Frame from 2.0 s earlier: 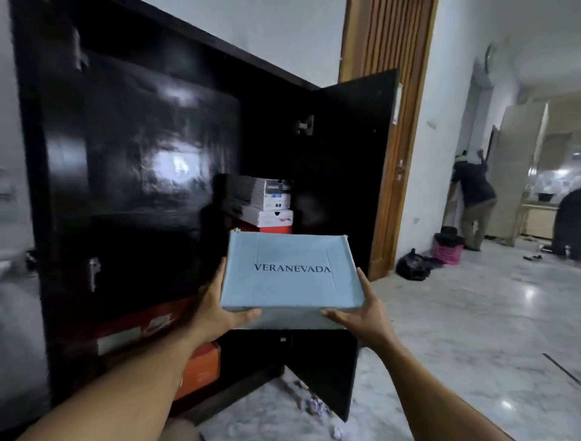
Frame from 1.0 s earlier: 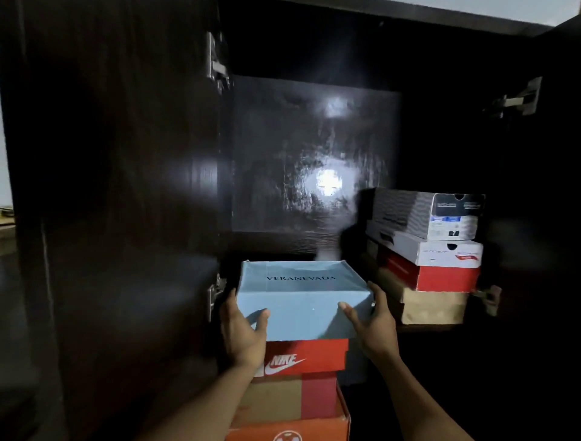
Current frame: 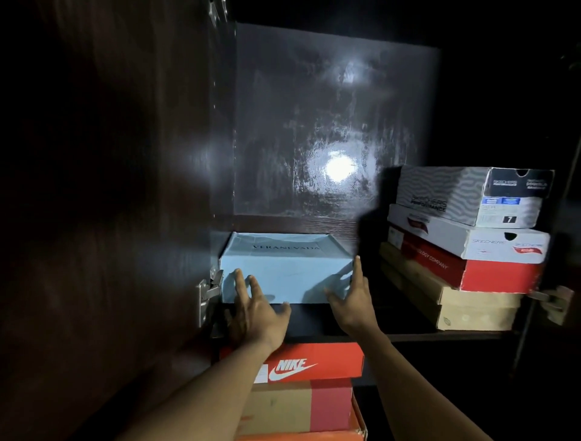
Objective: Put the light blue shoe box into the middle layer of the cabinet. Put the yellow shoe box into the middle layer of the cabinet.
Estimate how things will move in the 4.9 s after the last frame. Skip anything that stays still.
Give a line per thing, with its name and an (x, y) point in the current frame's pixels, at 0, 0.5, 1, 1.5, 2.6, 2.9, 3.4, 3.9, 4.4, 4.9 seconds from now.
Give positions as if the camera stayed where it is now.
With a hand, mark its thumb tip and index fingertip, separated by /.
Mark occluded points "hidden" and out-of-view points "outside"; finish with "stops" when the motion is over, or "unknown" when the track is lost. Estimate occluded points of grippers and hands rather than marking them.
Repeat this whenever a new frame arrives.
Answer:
yellow shoe box: hidden hidden hidden hidden hidden hidden hidden (480, 406) (331, 240) (301, 231)
left hand: (288, 297)/(251, 273) (308, 320)/(277, 286) outside unknown
right hand: (327, 288)/(357, 257) (364, 314)/(395, 275) outside unknown

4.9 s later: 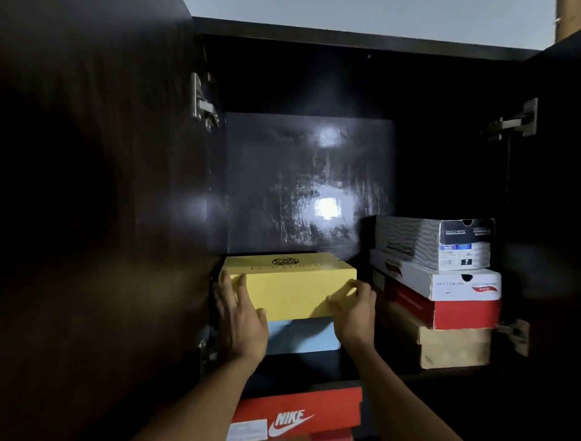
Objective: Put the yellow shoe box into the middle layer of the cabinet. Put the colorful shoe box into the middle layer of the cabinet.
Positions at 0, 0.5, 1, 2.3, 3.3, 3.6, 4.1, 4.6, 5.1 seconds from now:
yellow shoe box: (289, 286) (279, 279) (286, 290) stops
colorful Foamies shoe box: hidden hidden hidden hidden hidden hidden outside (421, 381) (323, 237)
left hand: (263, 310)/(241, 275) (277, 321)/(251, 292) (303, 350)/(283, 324) unknown
right hand: (331, 296)/(348, 285) (317, 307)/(330, 280) (346, 336)/(367, 305) unknown

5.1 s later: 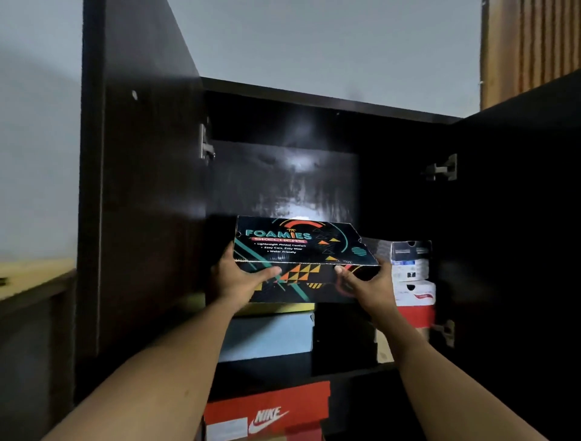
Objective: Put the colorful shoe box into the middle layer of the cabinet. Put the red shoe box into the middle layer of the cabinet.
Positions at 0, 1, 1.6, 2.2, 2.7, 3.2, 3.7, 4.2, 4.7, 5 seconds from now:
colorful Foamies shoe box: (302, 257) (265, 255) (273, 259) stops
left hand: (283, 271)/(250, 249) (254, 281)/(237, 255) (272, 290)/(255, 265) outside/(427, 425) outside unknown
right hand: (334, 273)/(365, 257) (296, 276)/(311, 250) (312, 294)/(328, 266) outside/(540, 436) outside unknown

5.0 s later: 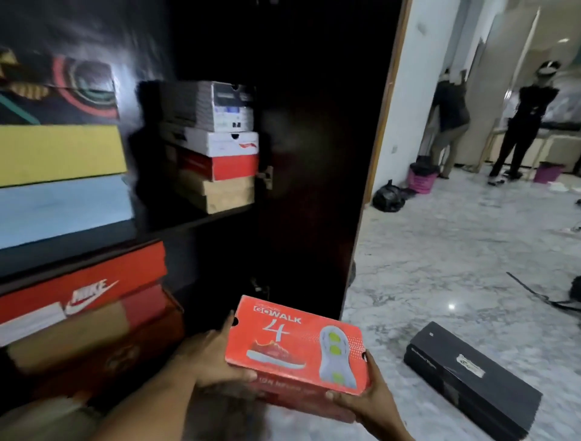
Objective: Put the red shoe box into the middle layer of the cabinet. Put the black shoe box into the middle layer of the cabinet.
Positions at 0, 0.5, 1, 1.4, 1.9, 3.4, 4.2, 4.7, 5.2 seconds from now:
red GoWalk shoe box: (298, 355) (197, 152) outside outside outside hidden hidden hidden hidden
black Onitsuka Tiger shoe box: (472, 380) (472, 380) (472, 380) (472, 380) (472, 380) (472, 380) (472, 368) (458, 384) (456, 383)
left hand: (257, 376)/(232, 303) (150, 193)/(81, 92) (12, 23)/outside outside outside (370, 330)/(354, 310) (433, 371)/(421, 335) (427, 401)/(408, 348) (419, 398)/(416, 351)
right hand: (326, 404)/(354, 348) (243, 213)/(272, 173) (141, 39)/(186, 39) (95, 47)/(118, 32) (72, 85)/(78, 45) (409, 338)/(426, 316) (501, 419)/(523, 409) (480, 427)/(515, 414) (484, 428)/(507, 402)

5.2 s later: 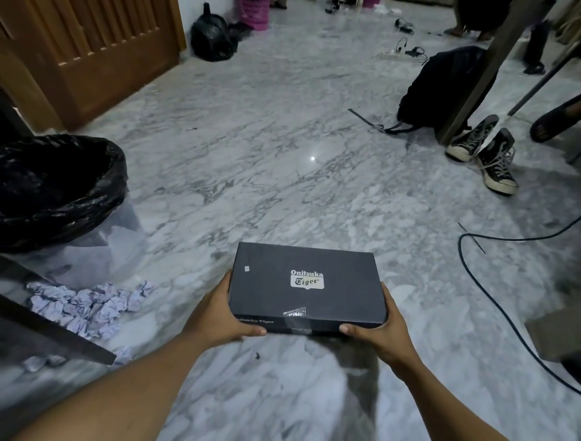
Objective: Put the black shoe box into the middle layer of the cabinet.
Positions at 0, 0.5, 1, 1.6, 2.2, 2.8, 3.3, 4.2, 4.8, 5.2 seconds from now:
black Onitsuka Tiger shoe box: (307, 287) (279, 393) hidden hidden hidden hidden hidden hidden hidden hidden
left hand: (263, 334)/(251, 268) outside/(187, 349) unknown
right hand: (343, 332)/(364, 283) outside/(367, 358) outside unknown

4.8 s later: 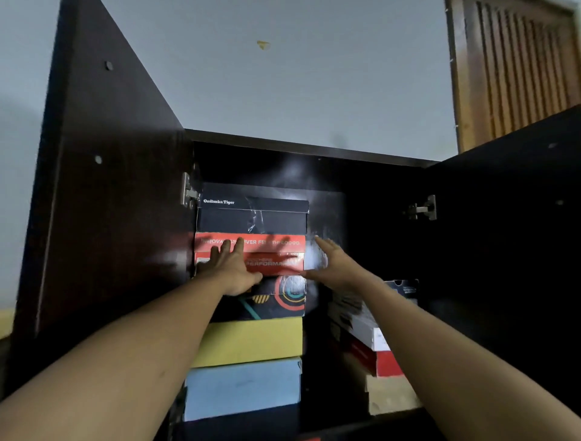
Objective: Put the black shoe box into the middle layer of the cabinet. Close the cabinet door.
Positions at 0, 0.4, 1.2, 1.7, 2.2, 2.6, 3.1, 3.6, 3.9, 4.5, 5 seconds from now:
dark left cabinet door: (104, 255) (104, 255) (135, 301) (202, 297) (256, 295) (245, 292) (301, 294) stops
dark right cabinet door: (508, 273) (508, 273) (508, 273) (508, 273) (508, 273) (508, 273) (508, 273) (508, 273) (527, 362) (502, 356) (408, 326)
left hand: (261, 274)/(239, 234) (306, 300)/(284, 252) (34, 305)/(56, 248) (211, 339)/(207, 261) (306, 332)/(299, 268) (289, 321)/(293, 271) (297, 319)/(295, 274) (518, 339)/(497, 281) outside (575, 373)/(553, 296) (396, 351)/(385, 285)
right hand: (302, 274)/(315, 235) (342, 302)/(357, 251) (62, 252)/(81, 184) (207, 267)/(220, 186) (328, 298)/(338, 250) (312, 293)/(322, 256) (337, 301)/(340, 268) outside outside outside/(552, 428) (389, 407)/(406, 352)

